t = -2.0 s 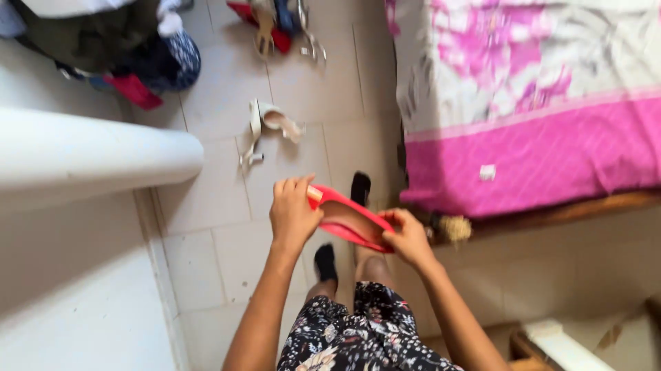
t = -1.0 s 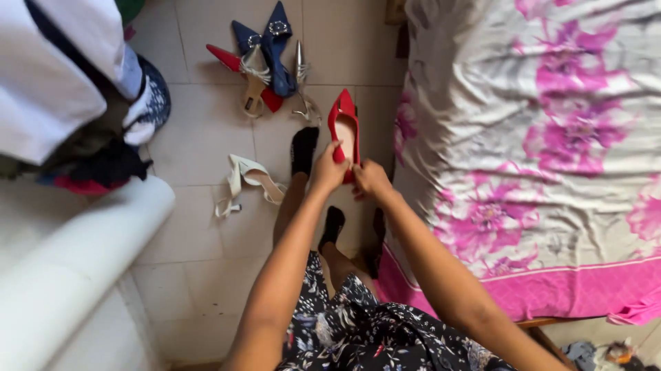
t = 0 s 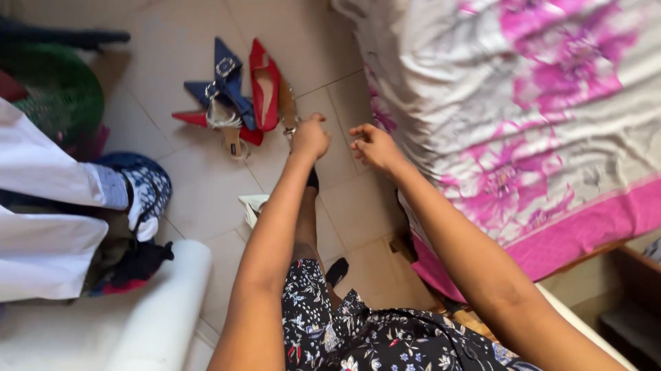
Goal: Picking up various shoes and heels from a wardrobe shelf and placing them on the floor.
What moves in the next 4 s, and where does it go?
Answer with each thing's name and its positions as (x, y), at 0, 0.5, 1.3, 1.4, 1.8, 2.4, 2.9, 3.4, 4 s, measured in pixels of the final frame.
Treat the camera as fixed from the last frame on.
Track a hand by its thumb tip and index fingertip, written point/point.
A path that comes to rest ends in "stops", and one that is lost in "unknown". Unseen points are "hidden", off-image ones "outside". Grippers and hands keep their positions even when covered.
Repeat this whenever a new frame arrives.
left hand: (325, 133)/(321, 119) (466, 276)/(474, 261) outside outside outside outside outside outside outside
right hand: (358, 144)/(352, 134) (473, 294)/(472, 276) outside outside outside outside outside outside outside

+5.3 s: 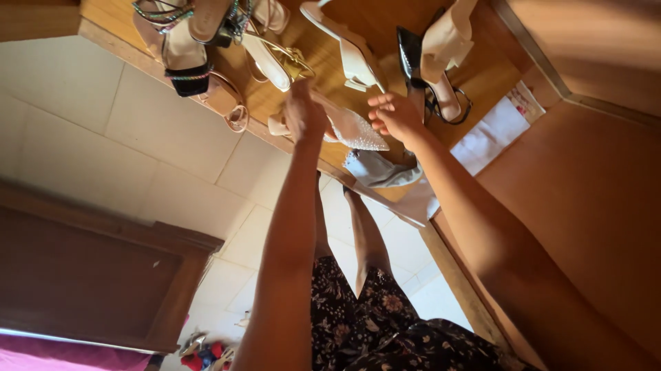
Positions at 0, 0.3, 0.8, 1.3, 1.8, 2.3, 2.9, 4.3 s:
sparkly nude ankle-strap heel: (343, 124) (359, 103) (359, 103) (359, 103) (359, 103) (359, 103) (355, 95) (240, 211)
left hand: (309, 99)/(311, 78) (258, 76)/(229, 46) (235, 68)/(208, 25) (271, 116)/(244, 72) (326, 137)/(315, 115) (296, 126)/(295, 110) (304, 128)/(303, 107) (291, 202)/(301, 193)
right hand: (378, 112)/(371, 104) (385, 121)/(378, 114) (365, 125)/(362, 117) (362, 167)/(361, 157) (388, 146)/(383, 140) (361, 154)/(357, 149) (379, 124)/(372, 108) (325, 218)/(317, 177)

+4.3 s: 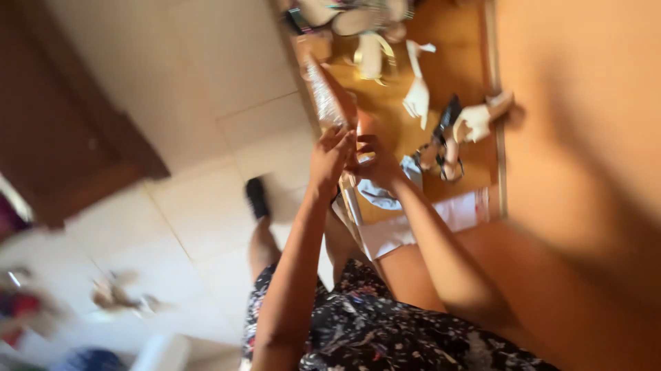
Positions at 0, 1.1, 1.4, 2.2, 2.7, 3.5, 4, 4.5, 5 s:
sparkly nude ankle-strap heel: (330, 101) outside outside outside outside outside stops
white slingback heel with bow: hidden (122, 313) (122, 313) (122, 313) (122, 313) (111, 301) (22, 325) (32, 292) (33, 286)
white slingback heel with bow: hidden (117, 280) (117, 280) (117, 280) (117, 280) (117, 280) (117, 280) (117, 280) (100, 267)
left hand: (347, 134)/(349, 138) (83, 344)/(89, 328) outside/(64, 367) outside outside (94, 296)/(107, 305) (3, 330)/(21, 322) (54, 299)/(65, 300) (84, 280)/(96, 279)
right hand: (348, 170)/(359, 140) (71, 349)/(88, 348) outside/(72, 369) outside outside (52, 289)/(59, 288) (43, 311)/(40, 302) (16, 286)/(19, 285) (21, 272)/(28, 270)

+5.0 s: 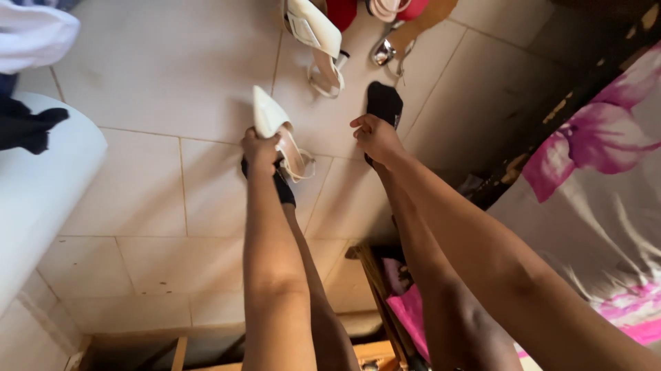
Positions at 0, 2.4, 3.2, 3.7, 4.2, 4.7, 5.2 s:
left hand: (278, 131)/(263, 126) outside outside outside outside outside outside
right hand: (359, 132)/(354, 127) outside outside outside outside outside outside

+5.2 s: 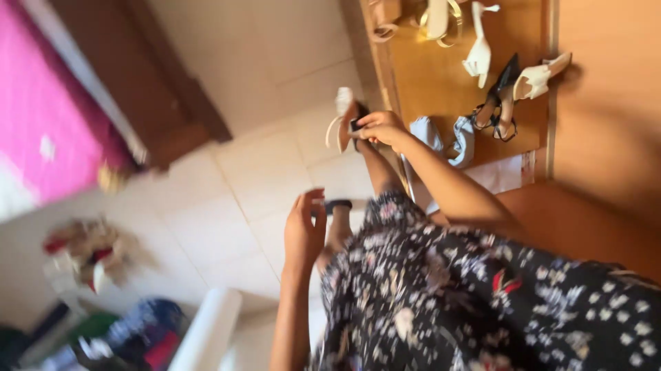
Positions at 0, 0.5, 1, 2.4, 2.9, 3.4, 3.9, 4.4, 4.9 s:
sparkly nude ankle-strap heel: (346, 118) (223, 311) outside (12, 324) (53, 269) (50, 265) (50, 265) (50, 265) hidden
left hand: (321, 206)/(320, 193) outside outside outside outside/(3, 327) outside outside outside outside
right hand: (361, 132)/(362, 124) (220, 298)/(222, 305) outside outside/(10, 326) (56, 275)/(56, 272) outside outside outside outside

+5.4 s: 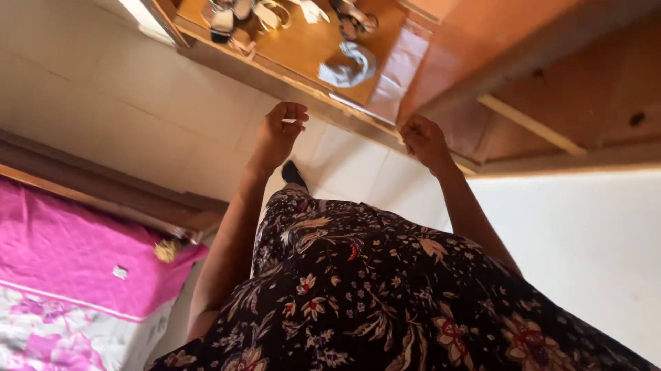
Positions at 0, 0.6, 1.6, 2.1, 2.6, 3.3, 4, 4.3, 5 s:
black studded pointed heel: (353, 14) (353, 14) (358, 6) outside (295, 21) (337, 284) outside outside outside
left hand: (298, 122)/(301, 110) (268, 13)/(274, 4) (343, 8)/(344, 10) (348, 2)/(349, 2) (330, 76)/(312, 73) (346, 340)/(343, 330) outside outside outside
right hand: (401, 129)/(404, 137) (350, 31)/(352, 34) (369, 34)/(369, 22) (363, 2)/(365, 0) (334, 9)/(335, 4) (338, 233)/(313, 254) (197, 359)/outside outside outside

